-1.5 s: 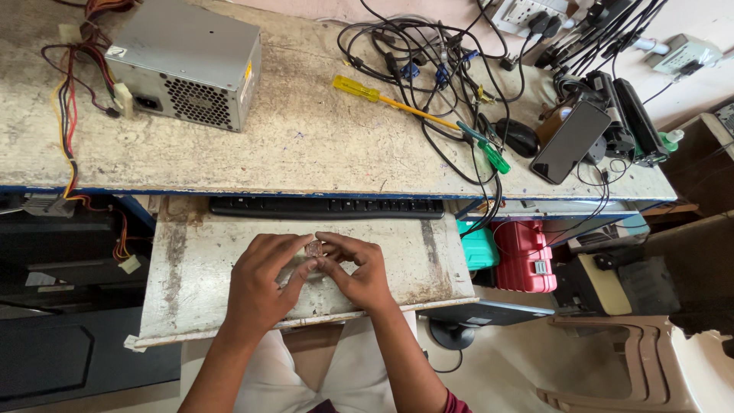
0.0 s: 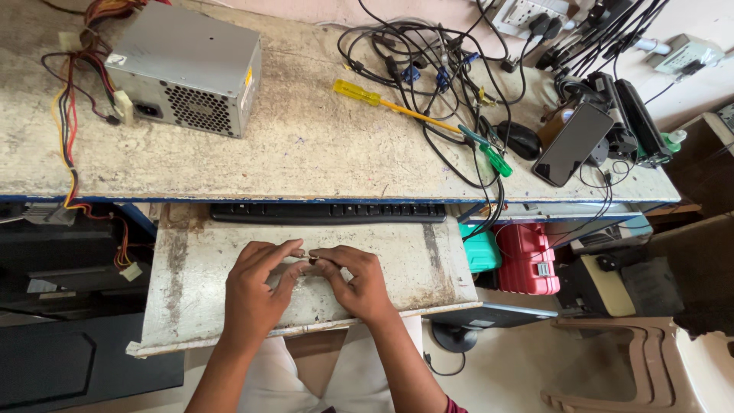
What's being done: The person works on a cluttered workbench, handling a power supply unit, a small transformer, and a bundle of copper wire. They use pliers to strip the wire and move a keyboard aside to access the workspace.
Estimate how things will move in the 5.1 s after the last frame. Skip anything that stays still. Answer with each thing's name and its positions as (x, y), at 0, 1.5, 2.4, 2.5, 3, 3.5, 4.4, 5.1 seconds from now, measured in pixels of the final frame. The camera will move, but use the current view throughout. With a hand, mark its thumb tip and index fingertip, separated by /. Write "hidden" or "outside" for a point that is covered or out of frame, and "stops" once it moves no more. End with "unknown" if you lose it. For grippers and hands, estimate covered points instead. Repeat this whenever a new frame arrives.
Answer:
small transformer with copper wire: (305, 256) (309, 253) (303, 258) (301, 259) (307, 255) (319, 271) (320, 276) (324, 287)
teal-handled wire stripper pliers: (476, 137) (476, 137) (476, 137) (476, 137) (479, 146) (343, 237) (368, 252) (365, 254)
left hand: (303, 266)/(300, 239) (305, 265)/(300, 245) (310, 274)/(296, 248) (310, 273)/(295, 249) (314, 269)/(299, 247) (326, 286)/(316, 259) (326, 293)/(318, 264) (332, 304)/(328, 275)
right hand: (321, 261)/(314, 252) (320, 261)/(315, 245) (455, 169)/(470, 156) (462, 148)/(484, 130) (520, 161)/(498, 142) (440, 235)/(349, 190) (404, 230)/(380, 211) (410, 227)/(381, 221)

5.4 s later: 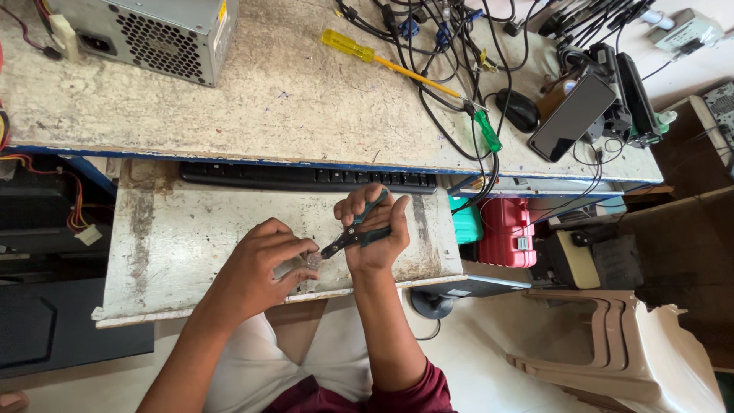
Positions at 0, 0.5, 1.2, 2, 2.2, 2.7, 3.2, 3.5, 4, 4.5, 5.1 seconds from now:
small transformer with copper wire: (310, 260) (310, 257) (309, 262) (302, 258) (294, 252) (294, 249) (295, 254) (294, 257) (293, 258) (299, 255) (289, 243)
teal-handled wire stripper pliers: (357, 228) (354, 227) (355, 234) (345, 233) (357, 228) (344, 226) (341, 232) (340, 236) (341, 237) (344, 243) (345, 225)
left hand: (316, 278)/(316, 248) (312, 276)/(315, 246) (316, 280)/(317, 257) (309, 267)/(310, 252) (306, 260)/(303, 245) (312, 265)/(305, 243) (312, 269)/(304, 250) (312, 271)/(305, 253) (312, 272)/(307, 254) (305, 259)/(305, 247) (303, 250)/(296, 235)
right hand: (412, 197)/(371, 202) (412, 197)/(370, 197) (409, 200)/(371, 209) (398, 206)/(362, 208) (414, 205)/(376, 197) (412, 208)/(356, 173) (405, 216)/(349, 185) (399, 220)/(347, 197) (393, 222)/(354, 214) (373, 229)/(354, 221) (410, 205)/(357, 181)

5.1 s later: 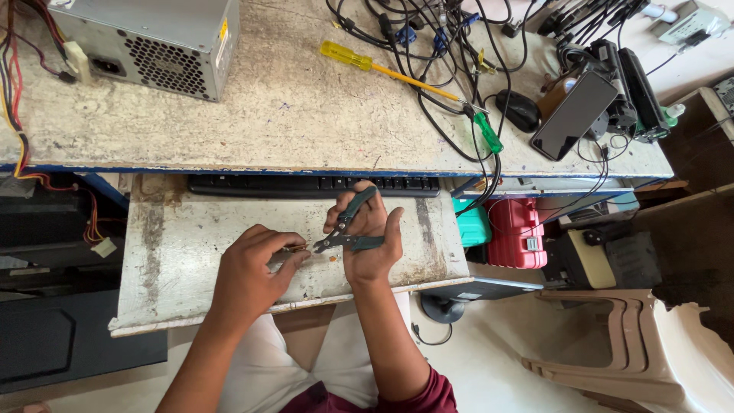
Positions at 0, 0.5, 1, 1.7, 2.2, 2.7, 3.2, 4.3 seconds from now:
teal-handled wire stripper pliers: (346, 229) (335, 227) (344, 227) (349, 230) (345, 242) (347, 234) (362, 229) (388, 97)
left hand: (306, 255)/(299, 240) (295, 247)/(295, 243) (304, 257)/(304, 243) (296, 253)/(304, 242) (297, 251)/(304, 245) (300, 249)/(302, 235) (294, 243)/(296, 234) (275, 166)/(270, 164)
right hand: (409, 209)/(357, 186) (392, 198)/(342, 193) (389, 201)/(357, 195) (394, 209)/(370, 207) (389, 215)/(362, 217) (402, 216)/(362, 192) (338, 266)/(381, 178) (442, 252)/(431, 205)

